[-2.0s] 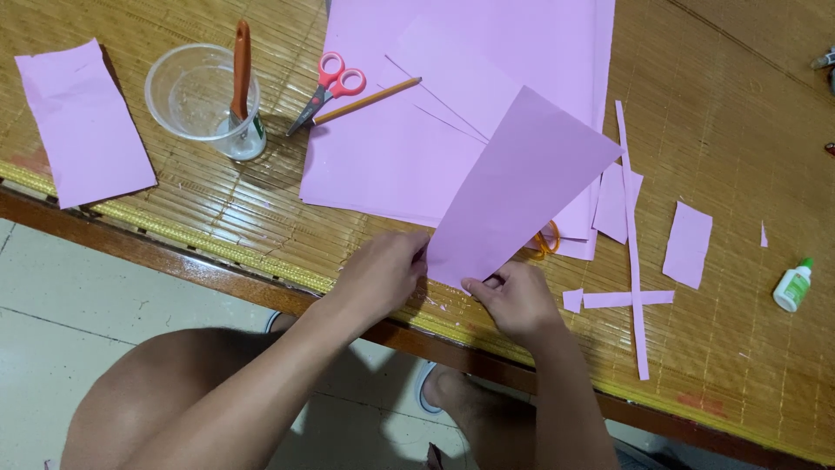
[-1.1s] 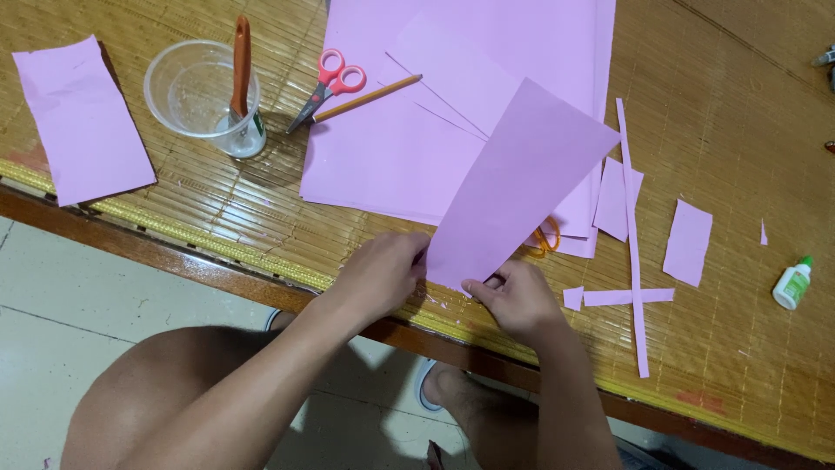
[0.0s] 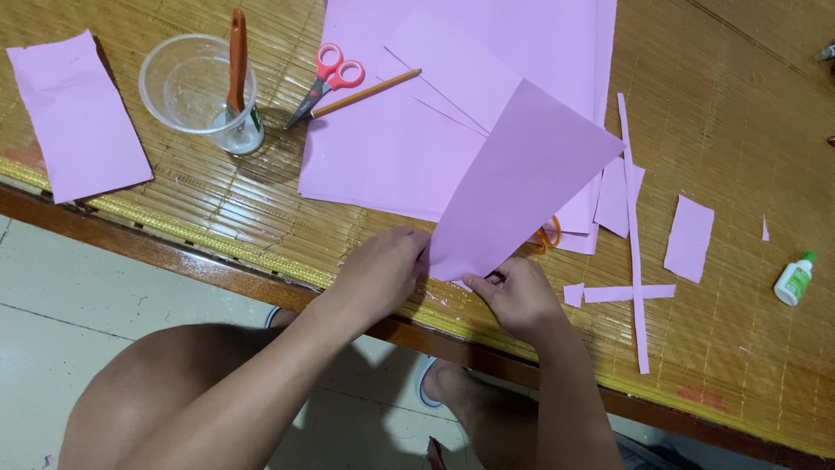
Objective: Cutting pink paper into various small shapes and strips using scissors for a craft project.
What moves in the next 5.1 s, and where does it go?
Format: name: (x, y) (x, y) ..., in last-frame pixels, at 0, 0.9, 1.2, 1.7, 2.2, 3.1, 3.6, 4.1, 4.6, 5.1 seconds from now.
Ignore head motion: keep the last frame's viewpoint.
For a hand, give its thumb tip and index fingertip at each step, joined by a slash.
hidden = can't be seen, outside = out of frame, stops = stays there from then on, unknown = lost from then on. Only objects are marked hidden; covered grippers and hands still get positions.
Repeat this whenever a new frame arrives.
long rectangular pink paper sheet: (521, 181) (516, 178) (515, 176) (520, 171) (525, 174) (523, 171) (528, 173) (537, 172) (526, 175) (525, 175)
right hand: (471, 280)/(480, 293) (470, 274)/(483, 296) (469, 281)/(489, 302) (468, 275)/(488, 295) (470, 274)/(492, 299) (475, 278)/(494, 304) stops

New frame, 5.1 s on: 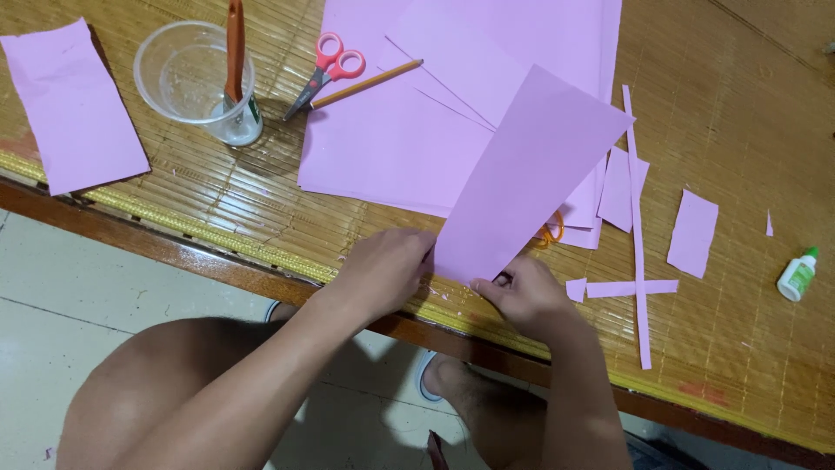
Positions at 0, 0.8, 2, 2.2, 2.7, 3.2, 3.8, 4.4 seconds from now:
long rectangular pink paper sheet: (528, 171) (661, 126) (636, 244) (630, 245) (613, 249) (598, 252) (558, 245) (589, 246)
clear plastic cup with brush: (203, 85) (203, 85) (203, 85) (203, 85) (203, 85) (207, 85) (200, 29) (200, 29)
left hand: (415, 268)/(422, 269) (409, 282)/(425, 267) (291, 232)/(252, 192) (324, 291)/(302, 245) (229, 215)/(181, 179) (244, 146)/(194, 113) (224, 97)/(174, 65) (301, 207)/(286, 157)
right hand: (474, 275)/(500, 306) (556, 234)/(544, 259) (587, 324)/(588, 297) unknown

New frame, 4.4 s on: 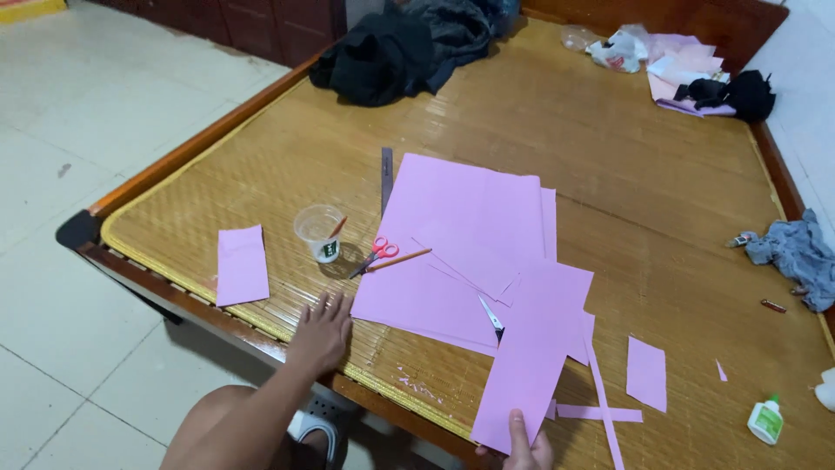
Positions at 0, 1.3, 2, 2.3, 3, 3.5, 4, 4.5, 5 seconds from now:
tiny pink paper clippings: (420, 386) (420, 386) (420, 386) (420, 386) (420, 386) (420, 386) (414, 380) (400, 369) (400, 369)
left hand: (352, 318)/(348, 292) (363, 355)/(366, 333) (417, 401)/(403, 366) (362, 361)/(328, 334) (381, 360)/(365, 331) (363, 344)/(340, 320) (423, 407)/(405, 370) (413, 402)/(389, 365) (399, 393)/(374, 361)

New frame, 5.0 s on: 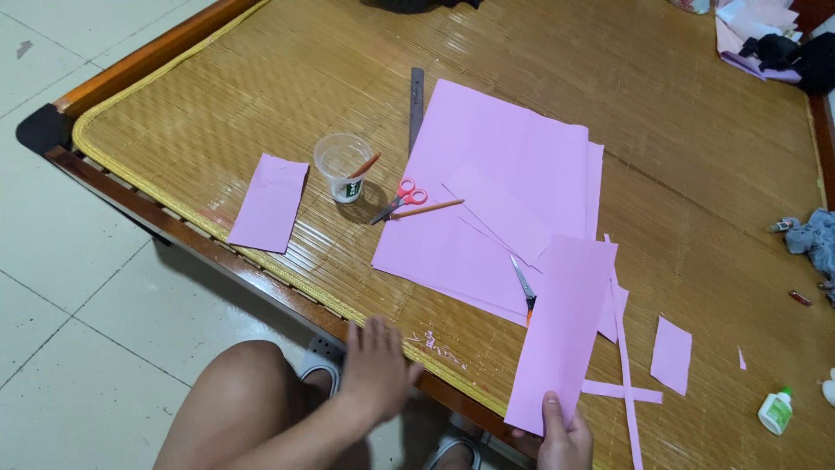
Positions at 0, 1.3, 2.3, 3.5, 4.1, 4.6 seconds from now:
long rectangular pink paper sheet: (562, 334) (560, 337) (538, 260) (482, 211) stops
tiny pink paper clippings: (438, 349) (438, 349) (453, 340) hidden (450, 352) (450, 352)
left hand: (428, 364)/(398, 324) (413, 340)/(427, 345) (437, 351)/(442, 320) (429, 376)/(459, 342) (443, 337)/(441, 308) (461, 365)/(465, 340)
right hand: (550, 393)/(543, 393) (549, 397)/(540, 393) (537, 298)/(535, 294) (461, 388)/(463, 353) (512, 361)/(523, 343) (531, 423)/(533, 440)

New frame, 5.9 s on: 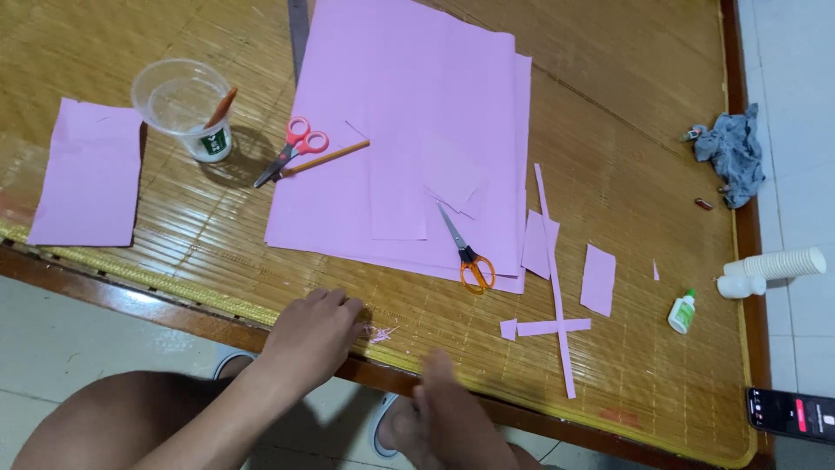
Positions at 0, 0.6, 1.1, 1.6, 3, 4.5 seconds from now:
left hand: (361, 328)/(354, 316) (374, 355)/(362, 325) (371, 331)/(359, 321) (376, 333)/(361, 327) (354, 319)/(350, 321) (331, 298)/(315, 310)
right hand: (422, 432)/(420, 386) (421, 358)/(421, 366) (416, 339)/(423, 355) (400, 348)/(406, 356) (381, 333)/(392, 347) (390, 331)/(389, 342)

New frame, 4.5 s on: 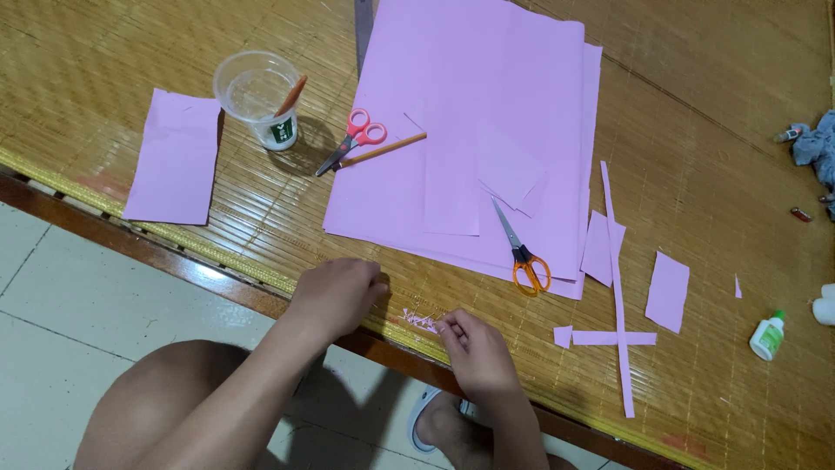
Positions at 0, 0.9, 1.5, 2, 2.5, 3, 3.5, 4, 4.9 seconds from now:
left hand: (382, 287)/(367, 297) (420, 366)/(422, 319) (388, 350)/(420, 303) (406, 359)/(426, 311) (425, 373)/(428, 325) (427, 356)/(429, 311) (380, 333)/(411, 284) (366, 346)/(407, 276) (380, 351)/(420, 294)
right hand: (439, 325)/(438, 336) (425, 371)/(439, 327) (457, 370)/(454, 325) (422, 400)/(439, 324) (442, 366)/(448, 328) (442, 376)/(439, 328) (448, 335)/(444, 308) (441, 336)/(445, 310) (439, 337)/(440, 318)

